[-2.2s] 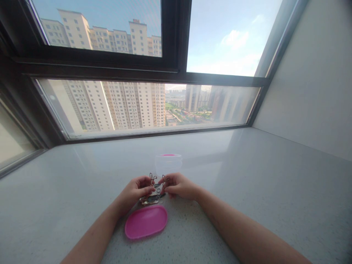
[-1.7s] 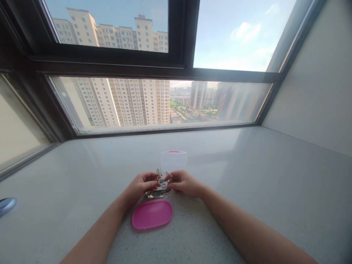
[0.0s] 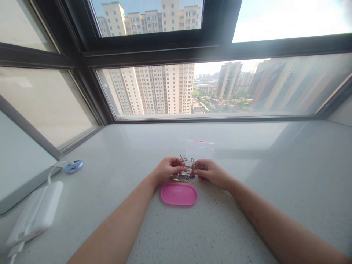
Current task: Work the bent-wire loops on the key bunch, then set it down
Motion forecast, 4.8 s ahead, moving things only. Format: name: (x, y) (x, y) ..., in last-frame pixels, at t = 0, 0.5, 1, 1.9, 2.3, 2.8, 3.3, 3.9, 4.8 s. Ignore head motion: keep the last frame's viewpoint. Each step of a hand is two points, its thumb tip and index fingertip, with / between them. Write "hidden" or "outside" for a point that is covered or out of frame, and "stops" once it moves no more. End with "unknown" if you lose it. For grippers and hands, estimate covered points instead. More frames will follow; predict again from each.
pink oval lid: (179, 194) (179, 194) (179, 194) (179, 194) (179, 194) (179, 194) (179, 194) (179, 194) (157, 182)
left hand: (186, 170)/(185, 167) (186, 170)/(184, 167) (186, 170)/(184, 167) (187, 169)/(186, 167) (185, 167)/(185, 166) (177, 166)/(178, 162) (176, 165)/(176, 163) (210, 195)/(209, 176) (188, 174)/(189, 178)
right hand: (193, 172)/(192, 171) (193, 173)/(192, 171) (193, 173)/(192, 171) (193, 172)/(190, 172) (192, 172)/(193, 171) (194, 174)/(187, 168) (194, 174)/(189, 171) (217, 152)/(217, 144) (203, 160)/(212, 145)

